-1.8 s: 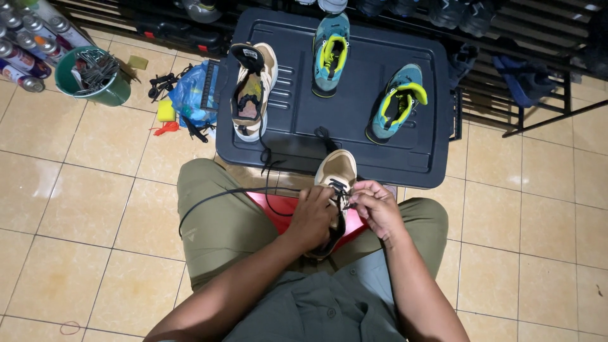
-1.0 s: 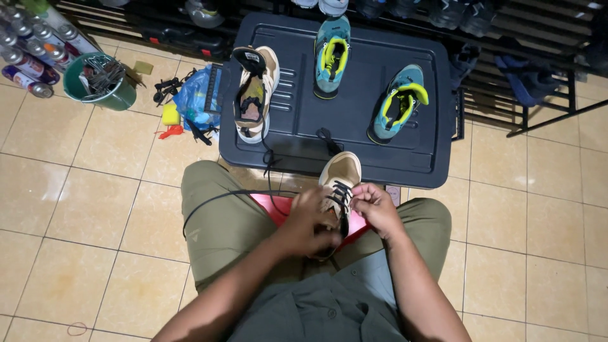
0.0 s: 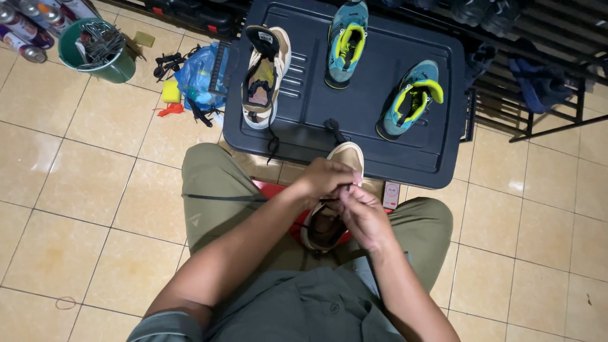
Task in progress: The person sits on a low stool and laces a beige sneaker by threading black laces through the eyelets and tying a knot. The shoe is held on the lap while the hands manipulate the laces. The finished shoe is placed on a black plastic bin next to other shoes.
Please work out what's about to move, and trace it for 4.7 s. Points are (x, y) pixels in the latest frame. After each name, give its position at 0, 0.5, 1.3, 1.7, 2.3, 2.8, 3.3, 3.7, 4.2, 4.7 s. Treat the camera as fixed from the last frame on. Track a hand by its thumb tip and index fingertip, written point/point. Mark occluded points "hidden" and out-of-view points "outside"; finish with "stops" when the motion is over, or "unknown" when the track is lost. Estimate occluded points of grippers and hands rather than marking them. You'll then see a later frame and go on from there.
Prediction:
beige sneaker: (331, 204) (332, 197) (339, 196) (342, 194) (340, 194) (331, 197) (330, 199) (331, 196) (334, 199) (340, 200)
black shoelace: (333, 197) (340, 182) (343, 183) (343, 182) (341, 184) (322, 176) (319, 180) (332, 182) (340, 187) (348, 195)
left hand: (360, 178)/(359, 176) (327, 154)/(324, 157) (350, 210)/(341, 198) (345, 213)/(337, 193) (336, 215)/(342, 204) (328, 209)/(322, 195) (325, 205)/(320, 197) (323, 206)/(321, 195) (321, 207)/(333, 185) (320, 209)/(335, 189)
right hand: (344, 193)/(338, 190) (450, 193)/(437, 196) (376, 191)/(375, 191) (374, 191)/(375, 185) (363, 191)/(365, 184) (329, 189)/(329, 184) (328, 194)/(323, 194) (329, 199)/(330, 199) (431, 222)/(432, 220) (488, 240)/(490, 242)

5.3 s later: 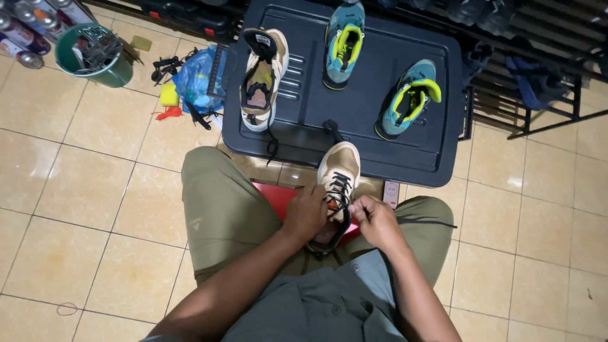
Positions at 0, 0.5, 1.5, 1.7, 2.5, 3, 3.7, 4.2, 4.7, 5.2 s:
beige sneaker: (335, 197) (334, 199) (334, 199) (341, 181) (337, 193) (338, 193) (334, 197) stops
left hand: (325, 204)/(323, 195) (315, 216)/(312, 200) (305, 171)/(304, 168) (360, 208)/(366, 187) (345, 216)/(338, 218) (347, 217)/(341, 219) (322, 215)/(328, 188) (326, 210)/(326, 194) (324, 208)/(321, 201) (319, 208)/(319, 205)
right hand: (352, 207)/(355, 213) (415, 227)/(415, 232) (376, 207)/(371, 207) (349, 210)/(352, 208) (357, 222)/(353, 213) (354, 220)/(352, 215) (516, 251)/(513, 235) (370, 204)/(372, 189) (376, 190)/(379, 179) (546, 227)/(556, 223)

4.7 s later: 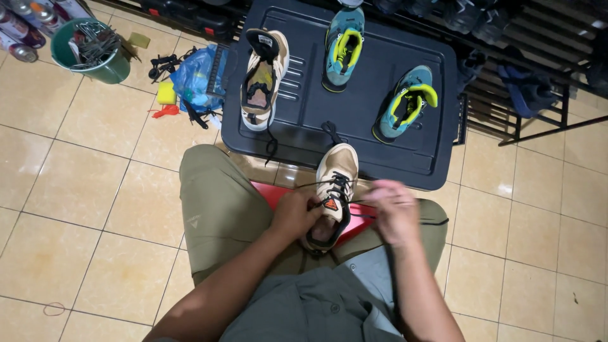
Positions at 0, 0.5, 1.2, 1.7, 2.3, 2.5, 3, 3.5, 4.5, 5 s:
beige sneaker: (332, 198) (332, 198) (330, 198) (331, 199) (330, 199) (329, 199) (330, 197) (333, 195) (338, 202) (337, 214)
black shoelace: (338, 188) (341, 191) (340, 189) (340, 189) (336, 192) (335, 193) (336, 189) (339, 186) (342, 194) (354, 200)
left hand: (323, 209)/(319, 202) (318, 208)/(318, 205) (318, 210)/(318, 199) (318, 210)/(320, 199) (279, 183)/(279, 171) (184, 165)/(185, 155) (164, 157)/(138, 146) (331, 209)/(331, 195) (331, 215)/(330, 199) (373, 192)/(358, 196)
right hand: (375, 192)/(378, 180) (537, 229)/(548, 226) (336, 217)/(334, 217) (334, 216)/(336, 216) (342, 216)/(341, 202) (343, 214)/(343, 199) (335, 223)/(338, 215) (336, 216)/(340, 213) (364, 225)/(360, 213) (383, 188)/(390, 177)

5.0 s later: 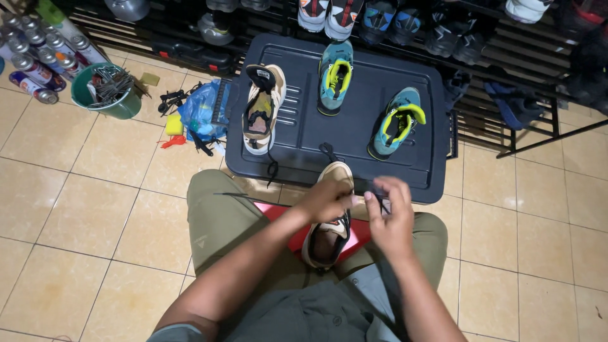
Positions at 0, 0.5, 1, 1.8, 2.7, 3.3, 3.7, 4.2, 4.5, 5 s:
beige sneaker: (329, 220) (328, 215) (328, 216) (327, 214) (329, 211) (332, 212) (332, 208) (332, 211) stops
black shoelace: (346, 207) (341, 201) (340, 199) (337, 201) (334, 197) (337, 199) (337, 197) (342, 205) (338, 200) (336, 200)
left hand: (362, 198)/(349, 204) (346, 197)/(342, 201) (343, 202)/(341, 194) (333, 192)/(329, 202) (320, 225)/(326, 214) (323, 217)/(322, 218) (330, 220)/(338, 217) (336, 214)/(337, 215) (332, 216)/(343, 210) (337, 213)/(341, 211)
right hand: (369, 192)/(375, 182) (346, 218)/(348, 214) (341, 219)/(347, 200) (398, 196)/(391, 196) (329, 236)/(337, 222) (341, 226)/(347, 222) (338, 227)/(347, 217) (391, 244)/(389, 241) (421, 238)/(420, 247) (331, 245)/(330, 241)

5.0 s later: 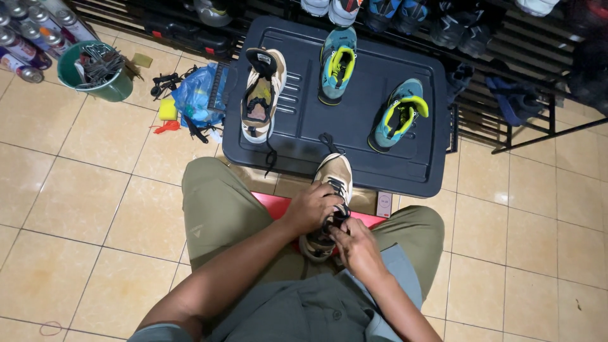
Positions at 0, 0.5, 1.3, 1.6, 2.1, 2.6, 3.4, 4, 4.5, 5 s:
left hand: (337, 204)/(340, 202) (338, 205)/(338, 203) (340, 199)/(343, 201) (340, 199)/(342, 199) (341, 201)/(341, 204) (344, 202)/(345, 201) (345, 203)/(343, 202) (345, 204)/(344, 198) (343, 216)/(342, 190) (328, 207)/(326, 204)
right hand: (330, 235)/(329, 232) (342, 219)/(348, 212) (337, 223)/(331, 220) (339, 222)/(353, 212) (345, 215)/(355, 202) (347, 243)/(347, 242) (348, 211)/(350, 205) (331, 237)/(345, 182) (336, 214)/(342, 205) (334, 211)/(341, 211)

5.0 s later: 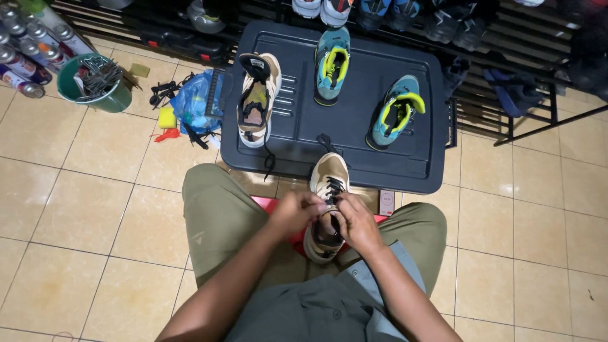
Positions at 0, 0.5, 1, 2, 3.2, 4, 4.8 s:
beige sneaker: (328, 205) (327, 206) (327, 207) (332, 199) (330, 198) (333, 193) (335, 195)
left hand: (325, 208)/(324, 204) (321, 214)/(321, 210) (312, 208)/(310, 199) (329, 201)/(330, 198) (332, 204)/(330, 192) (334, 209)/(333, 197) (333, 213)/(333, 198)
right hand: (331, 211)/(338, 212) (332, 210)/(341, 212) (334, 209)/(343, 208) (305, 232)/(306, 231) (349, 221)/(337, 206) (303, 246)/(322, 223) (306, 244)/(325, 222)

